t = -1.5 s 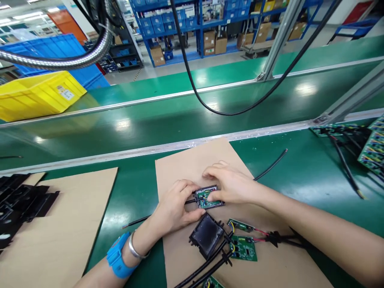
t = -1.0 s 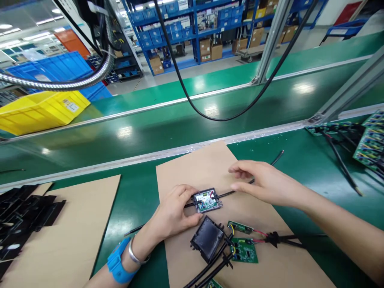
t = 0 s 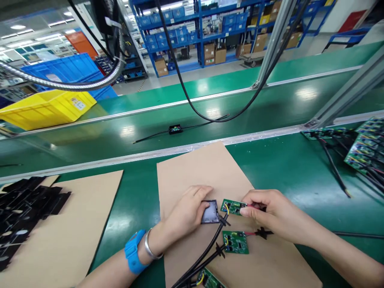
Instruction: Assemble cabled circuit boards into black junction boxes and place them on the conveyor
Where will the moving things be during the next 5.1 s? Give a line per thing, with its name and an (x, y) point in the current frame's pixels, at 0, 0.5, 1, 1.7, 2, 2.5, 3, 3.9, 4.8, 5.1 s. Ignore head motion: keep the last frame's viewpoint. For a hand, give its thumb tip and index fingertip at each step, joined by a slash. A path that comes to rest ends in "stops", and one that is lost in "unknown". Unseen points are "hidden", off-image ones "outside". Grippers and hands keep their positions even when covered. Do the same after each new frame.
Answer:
green circuit board with cables: (234, 208) (201, 200) (206, 205) (205, 208) (206, 210) (205, 210) (209, 211) (213, 209) (210, 212) (210, 212)
left hand: (205, 203)/(213, 192) (202, 203)/(200, 211) (200, 217)/(205, 191) (205, 221)/(206, 197) (206, 222)/(205, 199) (205, 224)/(205, 199) (195, 209)/(201, 211) (193, 219)/(201, 211) (203, 211)/(205, 203) (204, 210)/(207, 206)
right hand: (240, 208)/(248, 218) (218, 203)/(214, 206) (213, 204)/(205, 200) (211, 206)/(216, 210) (211, 206)/(211, 208) (215, 210)/(213, 212) (215, 209)/(214, 213) (224, 208)/(212, 199) (214, 205)/(211, 208) (213, 209)/(212, 209)

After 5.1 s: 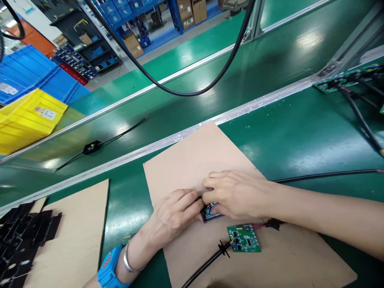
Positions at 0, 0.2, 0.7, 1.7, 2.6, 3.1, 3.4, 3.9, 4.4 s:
black junction box: (211, 210) (211, 210) (218, 206) (206, 207) (203, 216) (194, 213) (205, 207) (211, 205) (211, 212)
green circuit board with cables: (211, 210) (211, 210) (217, 205) (206, 206) (202, 216) (193, 211) (205, 206) (211, 204) (211, 212)
left hand: (202, 213)/(205, 205) (202, 212)/(206, 204) (211, 228)/(225, 213) (205, 225)/(217, 218) (209, 222)/(224, 214) (212, 220)/(224, 216) (211, 223)/(225, 210) (211, 223)/(226, 204) (212, 225)/(226, 203)
right hand: (213, 208)/(212, 207) (213, 206)/(213, 206) (238, 200)/(230, 192) (237, 201)/(237, 209) (238, 196)/(232, 200) (230, 199)/(238, 203) (236, 196)/(231, 198) (235, 192)/(236, 201) (235, 194)/(230, 196)

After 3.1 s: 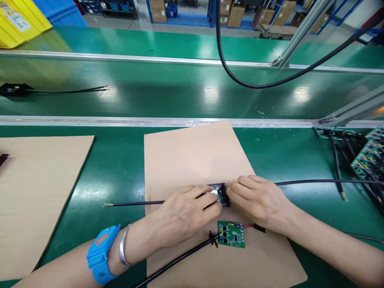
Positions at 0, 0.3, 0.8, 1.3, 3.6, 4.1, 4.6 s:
black junction box: (217, 196) (225, 194) (232, 194) (243, 204) (161, 89) stops
green circuit board with cables: (216, 194) (225, 193) (232, 193) (243, 204) (161, 89) stops
green circuit board with cables: (231, 234) (231, 234) (231, 234) (231, 234) hidden (234, 226) (211, 185)
black junction box: hidden hidden hidden hidden outside (221, 194) (214, 185)
black junction box: hidden hidden hidden hidden outside (223, 218) (218, 217)
left hand: (210, 210)/(219, 209) (206, 212)/(222, 205) (207, 213)/(226, 199) (209, 215)/(232, 197) (2, 158)/(4, 156) (228, 215)/(225, 200) (217, 196)/(215, 202)
right hand: (233, 195)/(234, 202) (236, 194)/(227, 195) (235, 191)/(231, 199) (236, 192)/(230, 193) unknown

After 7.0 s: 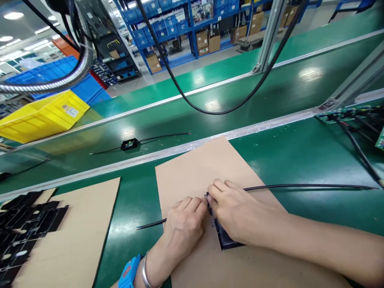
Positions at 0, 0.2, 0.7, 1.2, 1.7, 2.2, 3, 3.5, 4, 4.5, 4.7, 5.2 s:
green circuit board with cables: (210, 202) (209, 205) (230, 207) (216, 202) (209, 205) (209, 202) (219, 204) (215, 178) (175, 146) stops
black junction box: (210, 202) (209, 205) (228, 208) (217, 202) (209, 205) (209, 202) (220, 205) (215, 178) (175, 146) stops
green circuit board with cables: outside outside outside outside outside outside outside outside outside outside outside (237, 248)
left hand: (196, 207)/(205, 209) (201, 203)/(208, 203) (213, 219)/(228, 210) (208, 217)/(221, 214) (210, 217)/(223, 211) (209, 218)/(222, 215) (212, 218)/(230, 196) (181, 183)/(185, 183) outside/(203, 266) outside outside (242, 265)/(224, 222)
right hand: (218, 210)/(220, 213) (213, 217)/(221, 220) (232, 211)/(220, 187) (248, 189)/(240, 188) (247, 193)/(231, 198) (248, 190)/(234, 196) (241, 193)/(233, 196) (231, 160)/(227, 161) (262, 241)/(247, 236) outside (270, 279)/outside (244, 236)/(236, 230)

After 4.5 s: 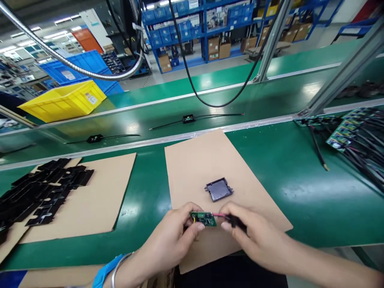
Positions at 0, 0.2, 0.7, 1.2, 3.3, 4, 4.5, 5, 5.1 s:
black junction box: (219, 190) (219, 190) (218, 192) (219, 193) (211, 195) (220, 191) (221, 192) stops
green circuit board with cables: (203, 218) (217, 202) (217, 189) (216, 188) (212, 190) (221, 185) (220, 185) stops
left hand: (201, 224)/(205, 223) (216, 204)/(213, 207) (220, 202)/(212, 180) (211, 201)/(213, 184) (202, 189)/(205, 192) (213, 198)/(220, 195) (216, 198)/(224, 197) (210, 201)/(221, 199) (210, 202)/(220, 199)
right hand: (227, 227)/(222, 227) (232, 194)/(235, 198) (223, 185)/(219, 184) (221, 187)/(220, 188) unknown

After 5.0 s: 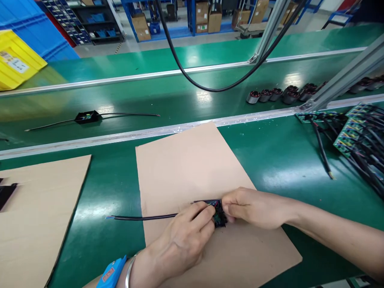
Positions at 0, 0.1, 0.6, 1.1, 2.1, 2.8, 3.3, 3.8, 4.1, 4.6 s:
black junction box: (211, 214) (211, 214) (210, 213) (211, 212) (210, 213) (213, 213) (209, 211) (209, 211) (188, 171) (188, 188)
green circuit board with cables: (212, 213) (212, 213) (209, 212) (211, 209) (211, 213) (213, 212) (209, 209) (209, 211) (188, 171) (187, 188)
left hand: (200, 231)/(215, 226) (201, 232)/(214, 226) (199, 231)/(216, 226) (203, 230)/(220, 218) (202, 228)/(213, 207) (205, 234)/(213, 214) (207, 234)/(220, 212) (161, 222)/(166, 219) (141, 176)/(144, 180) (153, 197)/(156, 193)
right hand: (230, 210)/(237, 224) (230, 210)/(238, 221) (231, 208)/(240, 221) (231, 209)/(226, 209) (233, 207)/(225, 210) (225, 205)/(220, 203) (234, 205)/(224, 212) (259, 207)/(252, 202) (238, 157)/(234, 160) (199, 187)/(195, 185)

